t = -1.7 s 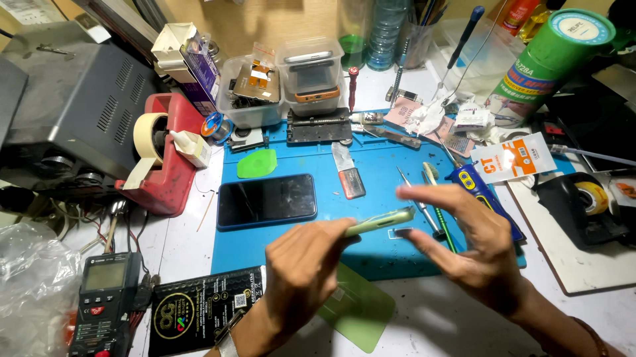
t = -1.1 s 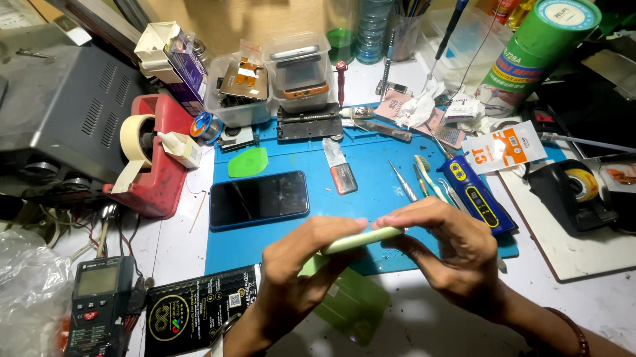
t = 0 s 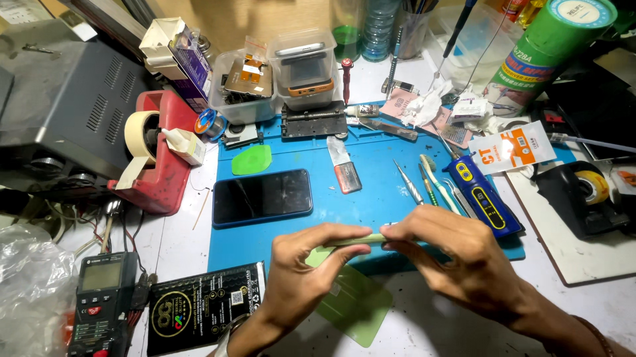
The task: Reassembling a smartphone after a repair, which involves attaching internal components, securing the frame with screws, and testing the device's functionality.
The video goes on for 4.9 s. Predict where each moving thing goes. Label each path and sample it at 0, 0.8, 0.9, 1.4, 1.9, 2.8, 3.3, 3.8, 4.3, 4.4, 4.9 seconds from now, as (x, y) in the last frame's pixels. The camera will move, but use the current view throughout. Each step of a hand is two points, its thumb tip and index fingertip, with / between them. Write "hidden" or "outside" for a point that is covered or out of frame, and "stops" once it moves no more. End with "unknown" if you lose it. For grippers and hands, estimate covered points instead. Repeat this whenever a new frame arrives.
light green smartphone: (378, 243) (377, 226) (378, 232) (365, 226) (362, 224) (316, 218) (318, 219) (320, 224) (325, 233) (326, 234) (337, 243)
silver precision screwdriver: (410, 186) (410, 186) (410, 186) (410, 186) (410, 186) (410, 186) (411, 185) (412, 198) (407, 205) (404, 206) (420, 204)
left hand: (367, 250)/(369, 234) (350, 241)/(352, 216) (361, 247)/(351, 213) (349, 241)/(347, 231) (342, 232)/(342, 222) (320, 209)/(314, 177) (319, 208)/(313, 192) (325, 214)/(315, 177) (334, 221)/(338, 198) (335, 221)/(341, 206) (358, 241)/(356, 236)
right hand: (391, 246)/(388, 236) (412, 231)/(405, 214) (401, 239)/(395, 219) (428, 217)/(422, 199) (407, 232)/(410, 212) (418, 195)/(445, 202) (422, 198)/(434, 202) (434, 186)/(429, 175) (425, 191)/(423, 180) (422, 193)/(420, 182) (450, 190)/(448, 180)

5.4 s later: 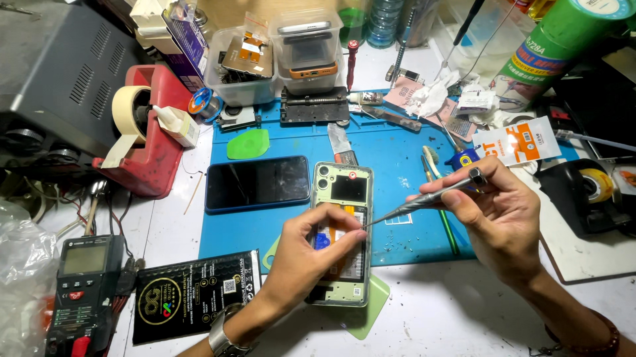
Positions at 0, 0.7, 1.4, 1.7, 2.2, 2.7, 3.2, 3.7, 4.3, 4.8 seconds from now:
light green smartphone: (340, 232) (345, 238) (361, 266) (361, 266) (357, 260) (353, 255) (356, 258) (360, 263) (365, 269) (363, 264)
silver precision screwdriver: (429, 199) (428, 209) (413, 237) (415, 239) (429, 236) (433, 236) (436, 236) (429, 237) (424, 248) (418, 246)
left hand: (364, 234)/(358, 232) (367, 239)/(365, 239) (365, 248)/(365, 193) (363, 251)/(372, 198) (382, 256)/(371, 243) (373, 248)/(368, 249) (381, 259)/(378, 226) (373, 255)/(366, 196) (373, 256)/(371, 200) (369, 249)/(365, 194)
right hand: (447, 194)/(455, 189) (446, 206)/(452, 199) (428, 246)/(465, 239) (421, 245)/(472, 240) (443, 242)/(506, 235) (450, 239)/(517, 234) (452, 242)/(503, 233) (450, 248)/(503, 247) (442, 257)/(483, 250) (445, 254)/(476, 250)

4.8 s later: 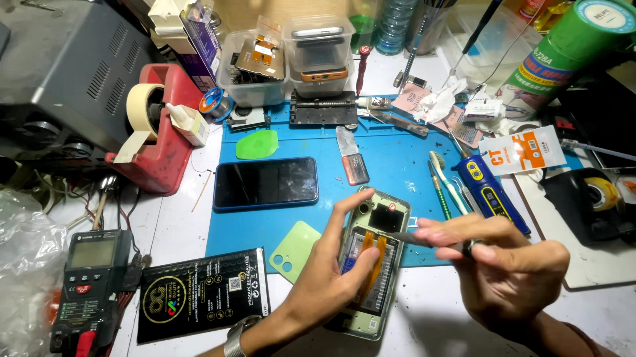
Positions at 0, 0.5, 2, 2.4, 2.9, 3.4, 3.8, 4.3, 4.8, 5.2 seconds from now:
light green smartphone: (370, 262) (367, 259) (363, 255) (368, 258) (364, 257) (367, 258) (365, 257) (363, 256) (360, 250) (361, 250)
silver precision screwdriver: (429, 241) (424, 229) (450, 190) (435, 198) (441, 216) (445, 228) (445, 225) (441, 233) (436, 229) (435, 217)
left hand: (376, 247)/(373, 193) (374, 247)/(368, 187) (381, 247)/(387, 231) (392, 255)/(394, 251) (385, 254)/(382, 257) (373, 246)/(377, 193) (372, 243)/(369, 188) (370, 243)/(364, 186) (366, 239)/(356, 178) (367, 240)/(358, 177)
right hand: (453, 252)/(485, 247) (458, 235)/(469, 224) (463, 182)/(485, 153) (453, 188)/(475, 161) (456, 220)/(499, 194) (460, 232)/(493, 212) (461, 231)/(503, 222) (442, 246)/(507, 233) (446, 243)/(493, 237) (457, 223)/(489, 214)

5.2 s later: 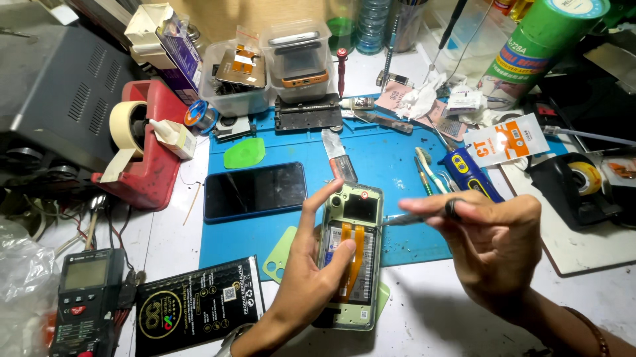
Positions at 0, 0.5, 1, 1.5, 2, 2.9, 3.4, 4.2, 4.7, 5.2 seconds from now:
light green smartphone: (349, 254) (352, 256) (350, 255) (350, 252) (333, 235) (339, 246) (346, 252) (348, 255) (364, 269) (371, 281)
silver precision screwdriver: (417, 217) (416, 216) (419, 223) (425, 219) (424, 188) (423, 189) (420, 206) (426, 215) (428, 244) (416, 255)
left hand: (354, 244)/(341, 181) (356, 243)/(346, 183) (355, 242)/(343, 183) (355, 240)/(343, 180) (337, 220)/(348, 195) (361, 236)/(365, 232) (374, 248)/(373, 246) (371, 247)/(372, 248) (366, 252)/(355, 185) (374, 268)/(370, 198)
right hand: (440, 222)/(468, 212) (438, 224)/(467, 213) (433, 238)/(472, 215) (435, 227)/(468, 217) (432, 188)/(452, 163) (436, 183)/(465, 159) (439, 205)/(473, 182) (436, 215)/(493, 198) (441, 247)/(429, 234) (408, 276)/(482, 273)

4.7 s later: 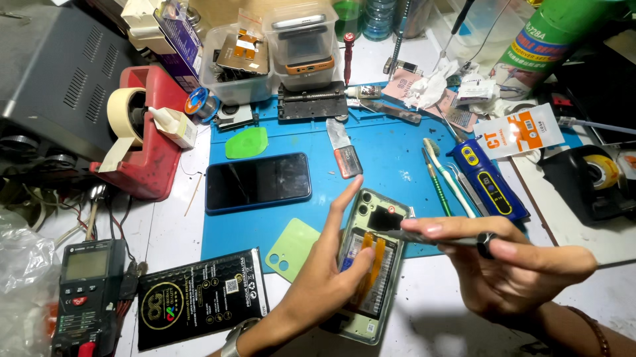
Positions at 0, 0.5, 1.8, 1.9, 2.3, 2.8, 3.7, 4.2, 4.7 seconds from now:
light green smartphone: (371, 265) (378, 276) (376, 278) (376, 278) (377, 278) (378, 278) (375, 272) (322, 213) (326, 215)
silver precision screwdriver: (437, 239) (426, 252) (419, 233) (419, 233) (417, 237) (423, 245) (415, 248) (372, 216) (374, 221)
left hand: (373, 247)/(362, 177) (381, 263)/(377, 191) (383, 258)/(369, 192) (382, 257)/(369, 193) (382, 257)/(372, 195) (381, 258)/(378, 200) (376, 255)/(376, 197) (325, 212)/(322, 191) (325, 222)/(329, 192)
right hand: (451, 242)/(439, 229) (417, 272)/(497, 272) (450, 236)/(481, 225) (449, 236)/(482, 226) (451, 241)/(480, 233) (442, 274)/(480, 252) (448, 261)/(458, 262) (401, 242)/(396, 225) (384, 243)/(389, 221)

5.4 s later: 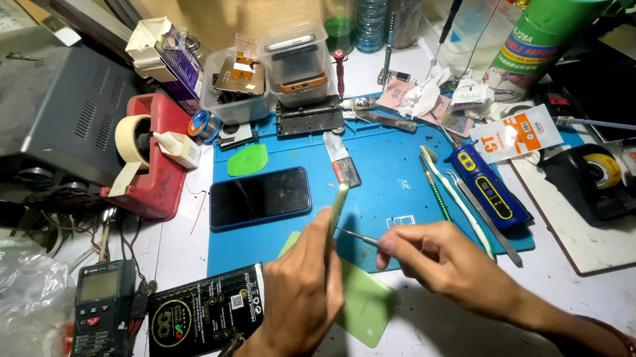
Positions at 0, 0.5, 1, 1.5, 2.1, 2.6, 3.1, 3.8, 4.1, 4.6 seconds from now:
light green smartphone: (332, 238) (334, 240) (334, 240) (337, 241) (336, 243) (330, 239) (335, 210) (306, 245) stops
silver precision screwdriver: (378, 244) (379, 247) (379, 245) (383, 249) (380, 249) (393, 241) (408, 246) (397, 289) (392, 308) (383, 342)
left hand: (326, 244)/(332, 206) (330, 249)/(334, 212) (330, 251)/(334, 211) (330, 247)/(336, 211) (331, 252)/(335, 214) (332, 236)/(334, 210) (321, 213)/(297, 188) (245, 195)/(340, 180) (249, 197)/(348, 183) (249, 201)/(351, 187)
right hand: (381, 242)/(383, 277) (379, 265)/(380, 242) (379, 264)/(381, 246) (383, 232)/(375, 279) (378, 266)/(378, 246) (388, 257)/(381, 244) (364, 272)/(396, 266) outside/(390, 343) (356, 356)/(391, 339) (354, 352)/(390, 332)

